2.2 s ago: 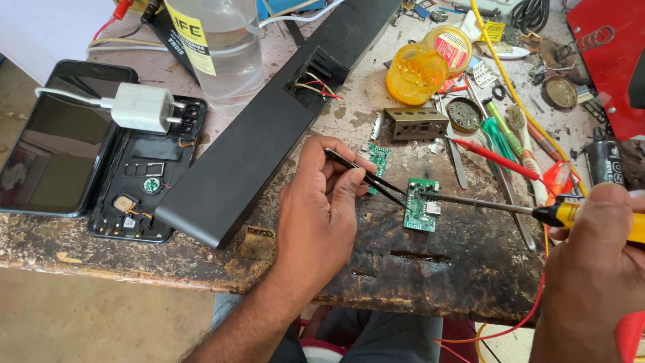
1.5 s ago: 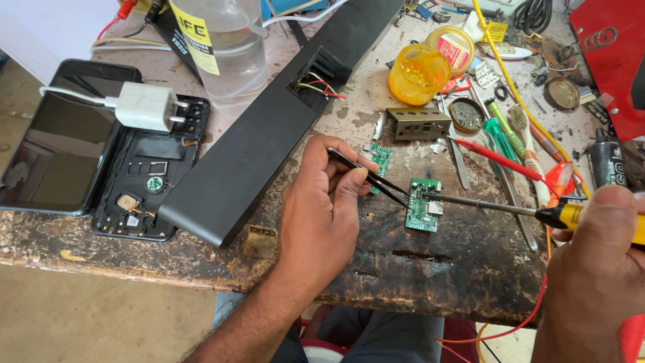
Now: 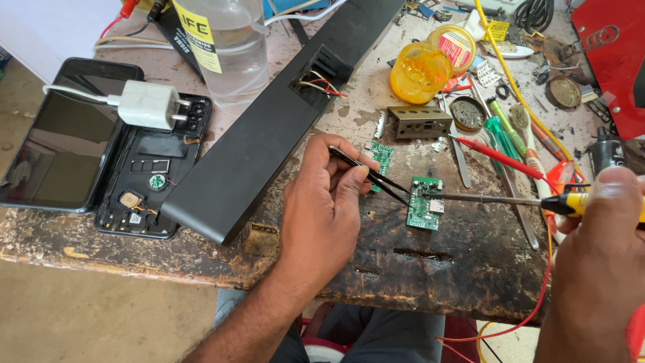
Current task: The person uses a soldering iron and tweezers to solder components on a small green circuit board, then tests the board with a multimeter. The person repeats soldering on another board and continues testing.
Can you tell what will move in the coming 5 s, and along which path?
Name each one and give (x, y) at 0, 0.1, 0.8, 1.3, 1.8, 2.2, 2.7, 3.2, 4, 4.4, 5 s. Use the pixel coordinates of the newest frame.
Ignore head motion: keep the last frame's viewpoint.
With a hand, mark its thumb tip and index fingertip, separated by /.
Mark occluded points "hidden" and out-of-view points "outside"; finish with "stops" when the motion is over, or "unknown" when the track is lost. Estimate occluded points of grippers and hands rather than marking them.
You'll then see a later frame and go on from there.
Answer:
right hand: (618, 180)/(592, 197) (621, 175)/(599, 188) (621, 187)/(587, 201) (619, 186)/(586, 201) (622, 187)/(585, 195) (627, 187)/(587, 204) (621, 186)/(579, 205) (614, 180)/(579, 201) (618, 175)/(581, 201) (615, 180)/(595, 195) (617, 174)/(604, 194)

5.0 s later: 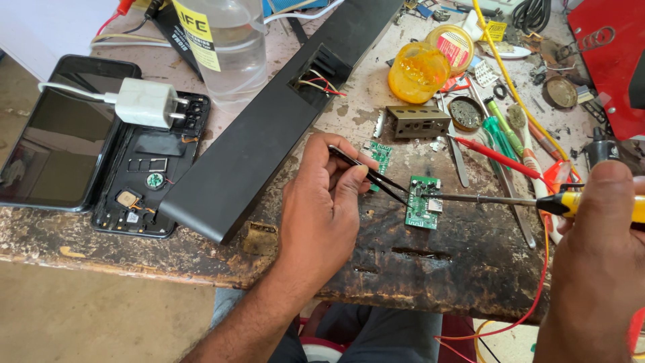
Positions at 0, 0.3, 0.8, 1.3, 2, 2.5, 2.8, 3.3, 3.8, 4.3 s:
yellow-handled soldering iron: (557, 205) (577, 206) (563, 206) (560, 210) (559, 209) (559, 208) (559, 207) (556, 208) (617, 218) (510, 165)
right hand: (613, 173)/(599, 193) (619, 176)/(593, 194) (622, 184)/(584, 190) (621, 183)/(587, 203) (618, 180)/(577, 200) (615, 186)/(577, 204) (614, 183)/(578, 203) (615, 179)/(571, 206) (597, 221)/(604, 230) (434, 240)/(494, 183)

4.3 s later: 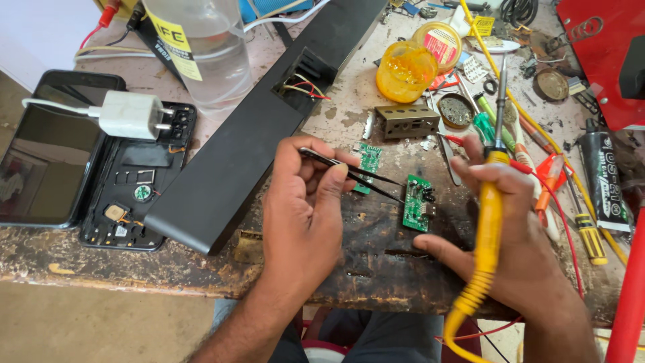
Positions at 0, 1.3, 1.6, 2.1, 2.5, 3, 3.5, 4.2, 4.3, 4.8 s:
yellow-handled soldering iron: (496, 161) (559, 149) (593, 155) (551, 174) (578, 185) (604, 196) (605, 189) (579, 185) (546, 175) (514, 165)
black tweezers: (352, 173) (362, 216) (349, 213) (337, 213) (334, 216) (340, 220) (325, 208) (314, 202) stops
green circuit board with USB port: (418, 204) (441, 228) (432, 224) (427, 224) (426, 223) (433, 225) (438, 214) (423, 226) (415, 225) (410, 226)
left hand: (340, 169)/(329, 153) (427, 293)/(419, 157) (419, 289)/(401, 151) (402, 287)/(385, 144) (396, 283)/(387, 136) (396, 277)/(390, 137) (387, 270)/(369, 126) (373, 283)/(353, 114) (354, 289)/(353, 125) (368, 290)/(364, 129)
right hand: (425, 240)/(480, 181) (442, 273)/(537, 187) (451, 283)/(568, 199) (436, 286)/(553, 209) (422, 270)/(503, 182) (425, 264)/(520, 193) (564, 236)/(555, 164) (420, 269)/(533, 224) (409, 277)/(528, 219) (419, 280)/(518, 206)

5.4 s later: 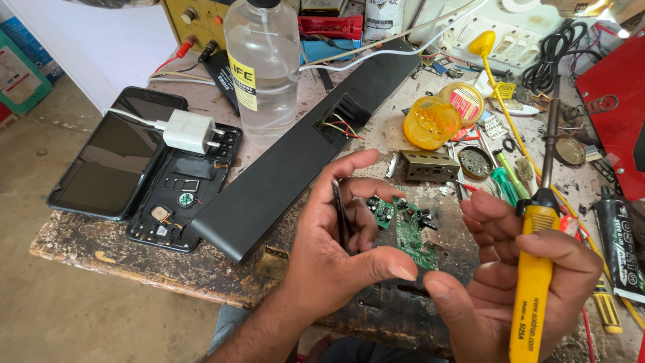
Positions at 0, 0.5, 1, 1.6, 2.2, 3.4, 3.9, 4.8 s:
yellow-handled soldering iron: (541, 210) (555, 213) (509, 229) (525, 230) (556, 216) (574, 221) (564, 227) (580, 246)
black tweezers: (341, 217) (342, 219) (344, 223) (332, 219) (337, 223) (400, 268) (372, 246) (381, 262)
green circuit board with USB port: (415, 233) (419, 236) (416, 221) (437, 231) (437, 231) (466, 276) (460, 262) (465, 271)
left hand: (404, 269)/(369, 155) (405, 275)/(372, 156) (432, 273)/(374, 164) (374, 205)/(370, 190) (381, 209)/(381, 195) (444, 330)/(447, 193) (440, 313)/(425, 177) (440, 317)/(434, 184)
right hand: (435, 279)/(529, 246) (439, 274)/(537, 246) (460, 256)/(510, 253) (475, 256)/(506, 247) (473, 241)/(527, 223) (463, 326)/(553, 259) (466, 327)/(557, 259) (464, 324)/(572, 279)

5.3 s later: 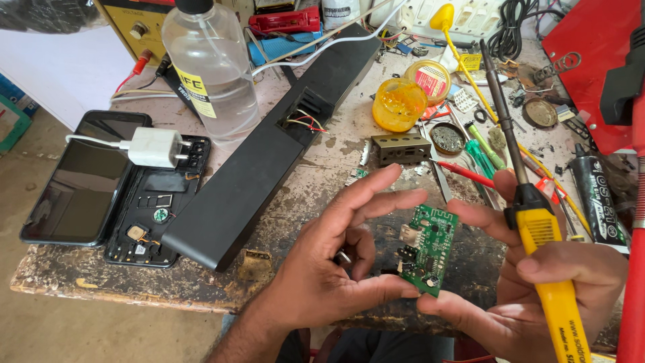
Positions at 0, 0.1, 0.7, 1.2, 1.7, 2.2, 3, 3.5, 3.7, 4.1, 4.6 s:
yellow-handled soldering iron: (533, 214) (535, 214) (579, 204) (594, 157) (536, 113) (616, 269) (580, 280) (561, 273) (552, 268) (546, 268) (541, 269)
black tweezers: (343, 257) (343, 258) (387, 260) (400, 253) (400, 251) (386, 213) (367, 161) stops
green circuit board with USB port: (427, 250) (428, 250) (412, 233) (406, 232) (411, 226) (409, 235) (406, 233) (408, 231) (406, 232) stops
left hand: (408, 296)/(391, 166) (408, 296)/(390, 167) (407, 278)/(402, 170) (408, 280)/(406, 178) (400, 264)/(412, 170) (404, 203)/(393, 145) (398, 265)/(421, 180) (395, 262)/(433, 176) (390, 264)/(428, 172) (390, 263)/(419, 167) (389, 262)/(409, 160)
right hand: (431, 298)/(525, 248) (430, 298)/(526, 245) (572, 226)/(595, 202) (611, 142)/(607, 137) (531, 116)/(535, 108) outside/(628, 284) (612, 294)/(600, 292) (600, 271)/(587, 282) (589, 270)/(580, 280) (580, 267)/(571, 277) (572, 269)/(567, 278)

